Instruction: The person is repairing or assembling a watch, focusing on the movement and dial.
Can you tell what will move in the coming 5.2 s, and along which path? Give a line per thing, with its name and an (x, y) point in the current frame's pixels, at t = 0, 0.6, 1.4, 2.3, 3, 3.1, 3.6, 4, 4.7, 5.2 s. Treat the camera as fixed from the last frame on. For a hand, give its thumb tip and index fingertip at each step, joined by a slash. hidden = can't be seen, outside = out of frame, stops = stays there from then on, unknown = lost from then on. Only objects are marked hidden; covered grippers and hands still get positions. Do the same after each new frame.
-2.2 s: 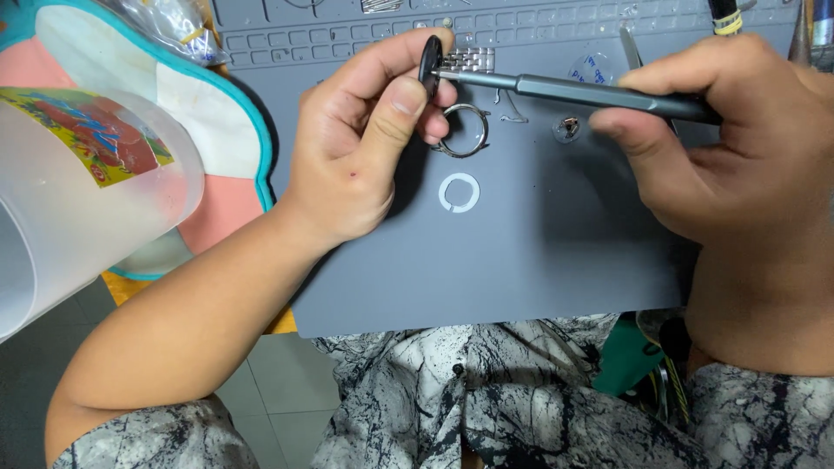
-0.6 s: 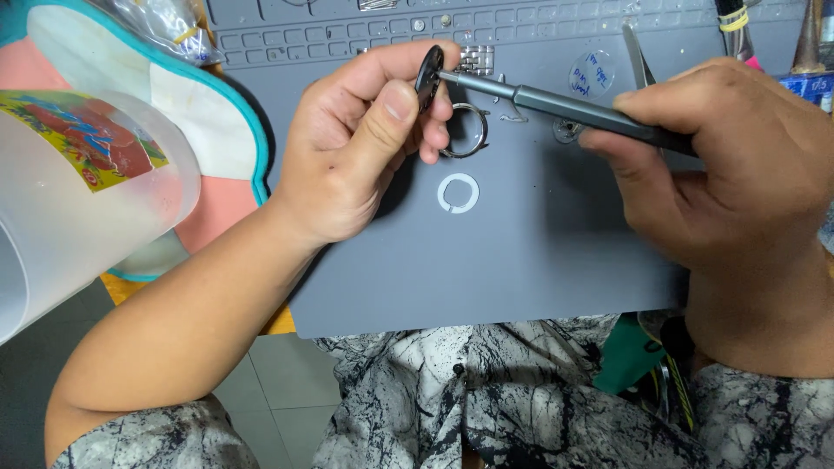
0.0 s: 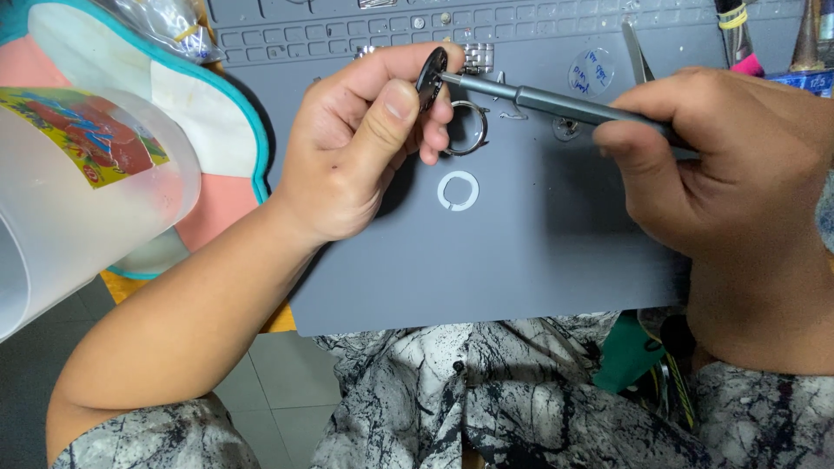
black round watch dial: (431, 78) (423, 73) (424, 73) (430, 74) (432, 60) stops
dark gray precision screwdriver: (573, 109) (570, 98) (572, 100) (575, 103) (571, 88) (571, 88) (570, 92) stops
left hand: (408, 98)/(451, 56) (395, 86)/(448, 54) (392, 83)/(448, 52) (399, 87)/(453, 59) (404, 81)/(439, 39) (400, 76)/(437, 41) (390, 73)/(430, 41) (393, 71)/(428, 44) (403, 77)/(432, 49) (408, 80)/(436, 42)
right hand: (582, 123)/(618, 122) (572, 114)/(618, 95) (574, 116)/(620, 92) (580, 121)/(616, 100) (577, 105)/(612, 93) (576, 108)/(613, 92) (578, 111)/(605, 108) (579, 109)/(600, 116) (574, 112)/(604, 101) (575, 114)/(598, 108)

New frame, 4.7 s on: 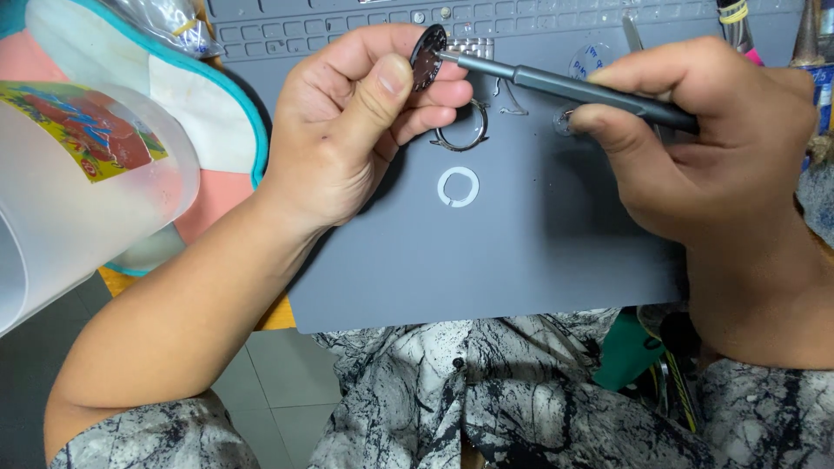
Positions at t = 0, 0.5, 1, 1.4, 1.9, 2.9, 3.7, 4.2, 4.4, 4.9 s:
black round watch dial: (427, 57) (429, 56) (452, 104) (449, 102) (450, 104) (438, 103) (435, 104) (441, 107) (444, 110) (447, 115)
dark gray precision screwdriver: (569, 89) (566, 89) (572, 126) (571, 126) (567, 131) (559, 129) (566, 137) (566, 138) (564, 141) (558, 152)
left hand: (398, 71)/(429, 43) (404, 74)/(432, 35) (430, 105)/(480, 72) (427, 103)/(480, 70) (434, 106)/(481, 75) (409, 84)/(471, 81) (403, 76)/(477, 83) (415, 91)/(476, 86) (423, 97)/(478, 91) (435, 109)/(477, 90)
right hand: (573, 106)/(604, 93) (575, 108)/(597, 101) (562, 139)/(567, 113) (560, 134)/(562, 116) (546, 133)/(561, 122) (542, 126)/(557, 113) (552, 136)/(568, 138) (552, 137)/(566, 139) (553, 137)/(566, 142) (541, 153)/(549, 138)

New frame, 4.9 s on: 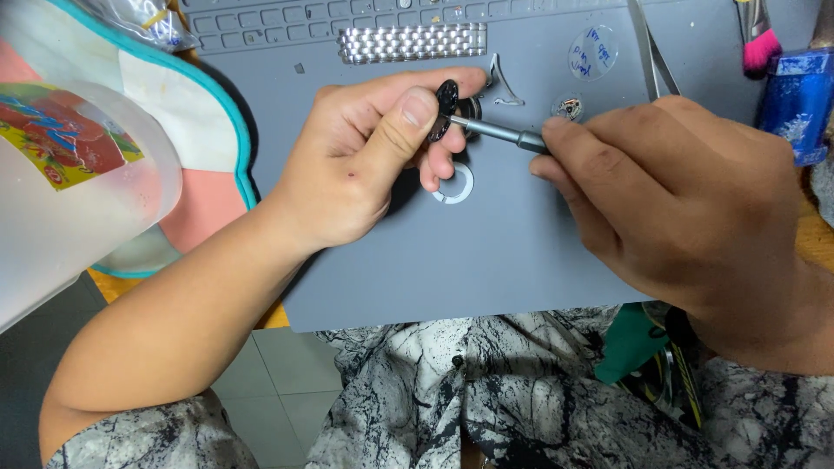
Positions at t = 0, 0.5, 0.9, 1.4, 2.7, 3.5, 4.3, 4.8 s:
black round watch dial: (443, 111) (447, 113) (452, 114) (450, 97) (445, 106) (446, 104) (433, 93) (419, 102)
dark gray precision screwdriver: (563, 149) (563, 151) (556, 148) (564, 124) (564, 133) (567, 134) (568, 129) (640, 111)
left hand: (429, 105)/(475, 82) (434, 113)/(476, 83) (441, 123)/(478, 75) (441, 126)/(461, 43) (428, 125)/(461, 74) (414, 115)/(471, 77) (388, 88)/(467, 70) (371, 77)/(457, 77)
right hand: (545, 150)/(553, 134) (542, 141)/(551, 128) (529, 145)/(549, 129) (546, 121)/(570, 106) (543, 133)/(564, 125) (545, 132)/(569, 121) (548, 129)/(575, 112) (619, 113)/(634, 101)

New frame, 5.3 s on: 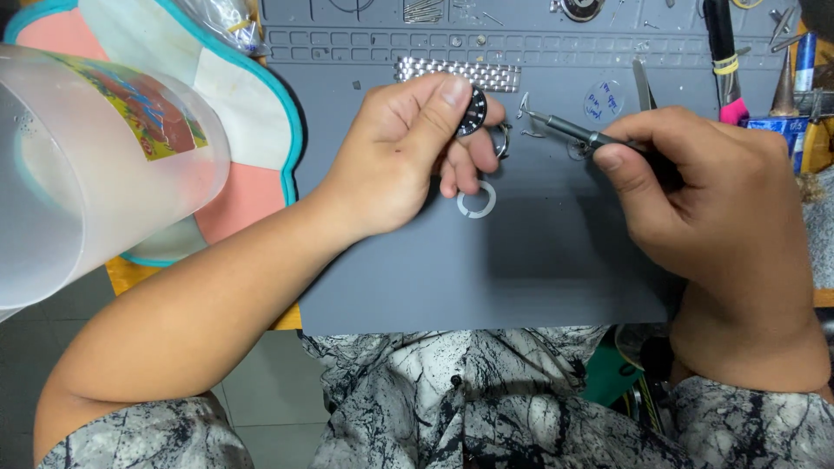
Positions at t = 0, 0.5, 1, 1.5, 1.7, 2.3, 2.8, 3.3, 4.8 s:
black round watch dial: (468, 111) (473, 111) (476, 120) (492, 120) (488, 131) (488, 136) (486, 137) (481, 147) (483, 140)
dark gray precision screwdriver: (618, 147) (742, 144) (695, 140) (656, 209) (619, 226) (573, 218) (571, 218) (566, 225) (562, 216)
left hand: (459, 90)/(494, 116) (445, 97)/(505, 95) (457, 112)/(490, 111) (482, 140)/(477, 132) (484, 143)/(479, 141) (484, 143)/(486, 138) (482, 143)/(482, 142) (480, 154)/(475, 157) (480, 145)/(478, 149)
right hand: (607, 148)/(611, 142) (733, 152)/(710, 111) (719, 171)/(689, 125) (597, 203)/(654, 199) (572, 217)/(569, 186) (539, 199)/(527, 173) (537, 198)/(525, 180) (532, 203)/(520, 187) (526, 196)/(519, 181)

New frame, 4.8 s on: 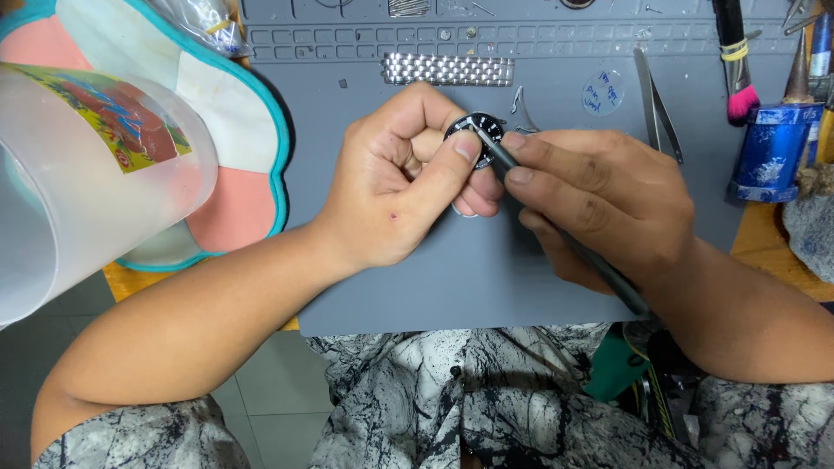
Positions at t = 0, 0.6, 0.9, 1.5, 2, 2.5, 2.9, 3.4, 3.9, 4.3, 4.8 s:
black round watch dial: (473, 141) (473, 145) (471, 139) (465, 125) (460, 97) (468, 107) (468, 113) (480, 92) (484, 124) (479, 129) (472, 134)
dark gray precision screwdriver: (558, 219) (571, 208) (611, 179) (591, 199) (636, 178) (647, 169) (629, 186) (618, 189) (599, 204) (581, 215) (567, 220)
left hand: (470, 147)/(468, 150) (471, 145)/(473, 147) (460, 140)/(490, 93) (453, 112)/(470, 123) (464, 125)/(473, 62) (473, 134)/(472, 104) (475, 134)/(464, 85) (440, 101)/(469, 61) (480, 136)/(486, 120) (477, 135)/(474, 138) (472, 141)/(461, 145)
right hand: (520, 198)/(512, 183) (532, 194)/(530, 164) (560, 180)/(563, 127) (546, 206)/(540, 159) (597, 174)/(590, 119) (600, 171)/(586, 108) (581, 188)/(570, 130) (566, 183)/(561, 141) (553, 194)/(550, 153) (539, 191)/(528, 169) (530, 200)/(521, 167)

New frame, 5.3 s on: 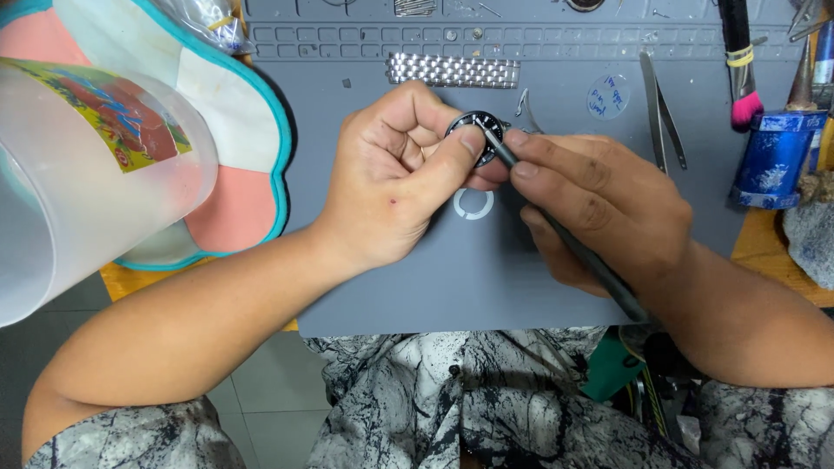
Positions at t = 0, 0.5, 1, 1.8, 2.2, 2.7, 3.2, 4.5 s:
black round watch dial: (474, 138) (475, 139) (475, 140) (477, 141) (474, 134) (473, 135) (458, 114) (478, 138)
dark gray precision screwdriver: (560, 225) (567, 224) (559, 230) (565, 232) (561, 213) (587, 195) (627, 165) (577, 215)
left hand: (475, 143)/(461, 148) (477, 148)/(463, 148) (475, 146)/(460, 151) (476, 149)/(462, 152) (472, 143)/(464, 142) (474, 141)/(462, 140) (472, 127)/(467, 127) (484, 150)/(502, 140)
right hand: (525, 201)/(518, 175) (528, 202)/(525, 177) (524, 205)/(515, 182) (526, 204)/(516, 183) (519, 197)/(517, 170) (541, 180)/(547, 139) (589, 173)/(586, 110) (530, 204)/(527, 173)

